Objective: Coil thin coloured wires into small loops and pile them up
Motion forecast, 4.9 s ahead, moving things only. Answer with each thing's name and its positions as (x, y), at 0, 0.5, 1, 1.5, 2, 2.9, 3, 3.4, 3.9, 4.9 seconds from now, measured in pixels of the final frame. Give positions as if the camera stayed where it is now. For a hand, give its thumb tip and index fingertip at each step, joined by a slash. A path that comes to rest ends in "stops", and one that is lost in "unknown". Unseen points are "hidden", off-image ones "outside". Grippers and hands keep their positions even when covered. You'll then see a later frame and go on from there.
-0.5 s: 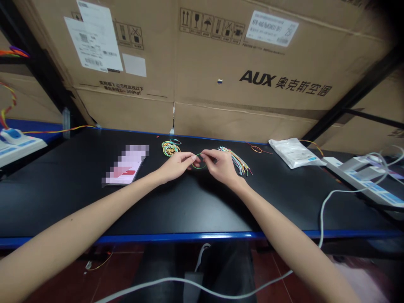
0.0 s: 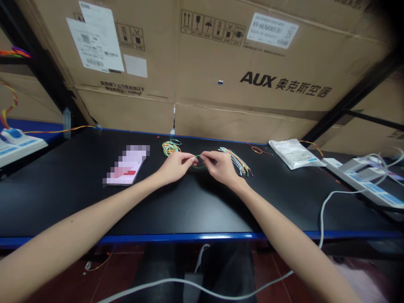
left hand: (196, 160)/(198, 165) (198, 157)/(201, 164) (195, 159)/(196, 163) (200, 158)/(199, 165) (196, 160)/(197, 166) (201, 161)/(200, 168) (200, 160)/(200, 168) (196, 156)/(200, 150) (193, 157)/(196, 155) (193, 162)/(196, 168)

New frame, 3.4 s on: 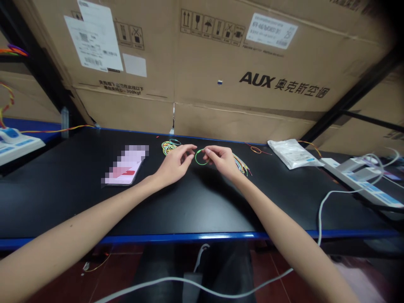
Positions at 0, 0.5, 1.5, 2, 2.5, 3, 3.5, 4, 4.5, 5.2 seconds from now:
green wire: (201, 157) (196, 158) (197, 164) (197, 165) (197, 163) (197, 165) stops
left hand: (195, 156)/(199, 150) (192, 157)/(195, 155) (193, 162)/(195, 168) (191, 163)/(189, 166) (192, 163)/(193, 169) (191, 164)/(189, 167) (189, 163)/(191, 167) (190, 166)/(190, 170) (189, 162)/(190, 165) (189, 163)/(190, 165)
right hand: (204, 151)/(200, 154) (200, 156)/(196, 154) (199, 160)/(198, 159) (199, 161)/(197, 164) (200, 160)/(198, 158) (201, 160)/(196, 162) (198, 162)/(197, 159) (199, 163)/(197, 165) (197, 165)/(197, 163) (197, 163)/(195, 173)

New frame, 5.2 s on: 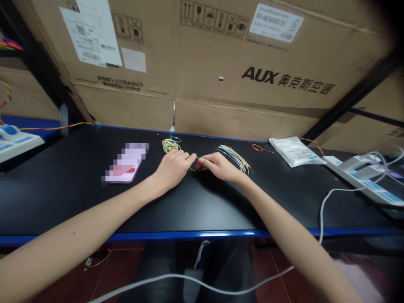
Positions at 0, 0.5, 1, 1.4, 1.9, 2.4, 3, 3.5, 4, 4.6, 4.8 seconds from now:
left hand: (190, 160)/(191, 162) (192, 162)/(193, 162) (193, 158)/(194, 158) (196, 158)/(193, 171) (192, 156)/(187, 164) (194, 159)/(190, 169) (193, 158)/(189, 169) (192, 156)/(187, 167) (192, 158)/(187, 167) (194, 162)/(188, 171) (193, 159)/(188, 167)
right hand: (198, 161)/(196, 171) (200, 160)/(202, 165) (199, 156)/(198, 167) (201, 156)/(203, 161) (200, 155)/(196, 164) (202, 155)/(201, 162) (201, 155)/(200, 159) (200, 156)/(199, 159) (199, 160)/(198, 166) stops

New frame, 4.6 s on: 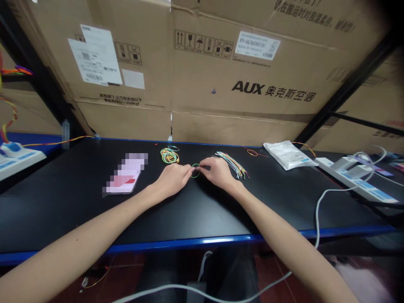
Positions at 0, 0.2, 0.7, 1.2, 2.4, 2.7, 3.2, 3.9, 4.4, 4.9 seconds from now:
left hand: (192, 170)/(187, 179) (191, 167)/(186, 175) (196, 176)/(198, 156) (192, 172)/(194, 161) (171, 156)/(170, 146) (168, 154)/(161, 145) (173, 158)/(166, 148) (197, 183)/(196, 173) stops
right hand: (198, 167)/(198, 170) (197, 168)/(196, 172) (196, 163)/(193, 167) (195, 163)/(193, 169) (193, 172)/(191, 176) (193, 171)/(191, 176) (198, 165)/(195, 170) (222, 160)/(223, 161) (221, 159)/(220, 160) (233, 136)/(234, 140)

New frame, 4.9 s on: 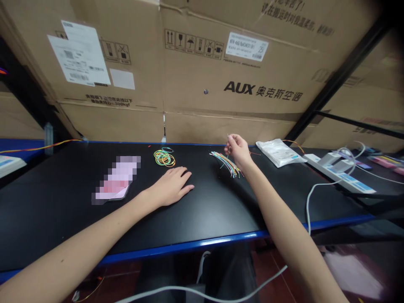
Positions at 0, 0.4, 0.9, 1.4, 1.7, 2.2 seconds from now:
light blue wire: (227, 153) (213, 168) (206, 167) (197, 159) (202, 165) (219, 168)
left hand: (193, 186)/(192, 175) (198, 177)/(199, 176) (199, 183)/(200, 191) (190, 174)/(189, 182) (195, 182)/(194, 189) (192, 180)/(192, 176)
right hand: (227, 136)/(228, 140) (214, 142)/(210, 140) (207, 147)/(201, 146) (201, 152)/(196, 151) (204, 149)/(202, 147) (217, 149)/(214, 148)

